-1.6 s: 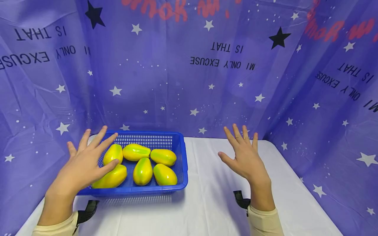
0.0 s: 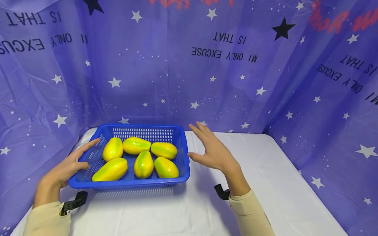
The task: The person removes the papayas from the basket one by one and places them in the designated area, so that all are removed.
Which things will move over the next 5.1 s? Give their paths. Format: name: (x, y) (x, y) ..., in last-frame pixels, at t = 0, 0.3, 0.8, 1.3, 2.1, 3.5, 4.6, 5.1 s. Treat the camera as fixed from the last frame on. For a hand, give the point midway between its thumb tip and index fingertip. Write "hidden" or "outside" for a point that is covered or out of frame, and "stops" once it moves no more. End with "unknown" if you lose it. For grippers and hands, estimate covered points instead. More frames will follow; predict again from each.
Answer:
yellow-green papaya: (167, 168) (167, 168) (167, 168) (163, 167) (162, 167) (181, 144) (199, 138) (203, 138)
right hand: (188, 140) (173, 147) (159, 161) (154, 170) (156, 172) (176, 149) (194, 141) (198, 140)

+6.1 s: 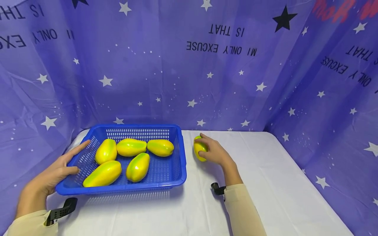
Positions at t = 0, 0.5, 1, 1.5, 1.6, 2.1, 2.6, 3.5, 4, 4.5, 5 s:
right hand: (196, 148) (197, 149) (195, 149) (195, 149) (195, 149) (204, 138) (207, 131) (182, 135) (162, 133) (138, 143) (125, 147)

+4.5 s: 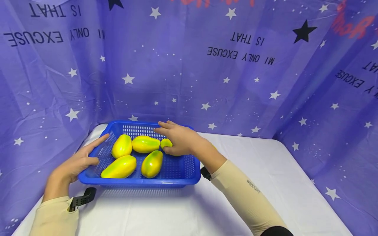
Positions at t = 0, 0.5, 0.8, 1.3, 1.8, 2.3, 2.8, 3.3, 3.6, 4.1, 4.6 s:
yellow-green papaya: (146, 144) (146, 144) (146, 144) (146, 144) (145, 145) (145, 148) (147, 148) (147, 145) (148, 145) (150, 142) (159, 139)
right hand: (157, 140) (144, 143) (142, 145) (142, 146) (142, 148) (140, 150) (141, 150) (141, 147) (143, 148) (146, 145) (156, 141)

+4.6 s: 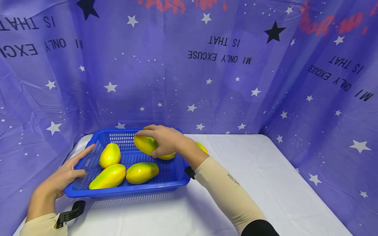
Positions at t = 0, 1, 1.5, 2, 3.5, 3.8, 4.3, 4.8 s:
yellow-green papaya: (146, 144) (168, 140) (183, 140) (197, 143) (217, 142) (218, 148) (217, 152) (218, 152)
right hand: (142, 146) (165, 140) (180, 140) (194, 142) (216, 141) (217, 146) stops

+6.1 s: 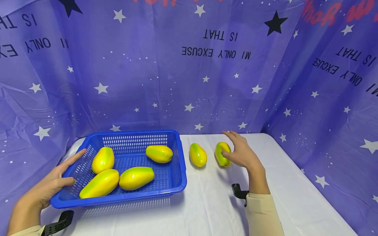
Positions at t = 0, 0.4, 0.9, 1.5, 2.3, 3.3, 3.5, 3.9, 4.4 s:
right hand: (222, 142) (218, 143) (197, 138) (164, 132) (125, 145) (104, 156) (103, 158) (98, 162) (92, 164)

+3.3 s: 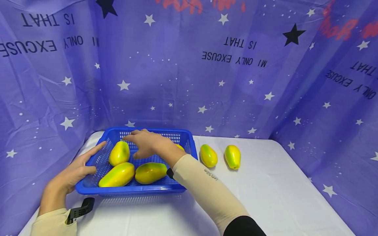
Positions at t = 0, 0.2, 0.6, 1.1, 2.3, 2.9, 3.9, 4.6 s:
yellow-green papaya: (119, 153) (119, 153) (119, 153) (117, 155) (133, 153) (138, 147) (157, 140) (172, 141)
right hand: (125, 150) (123, 151) (117, 155) (111, 157) (126, 162) (131, 155) (154, 148) (170, 149)

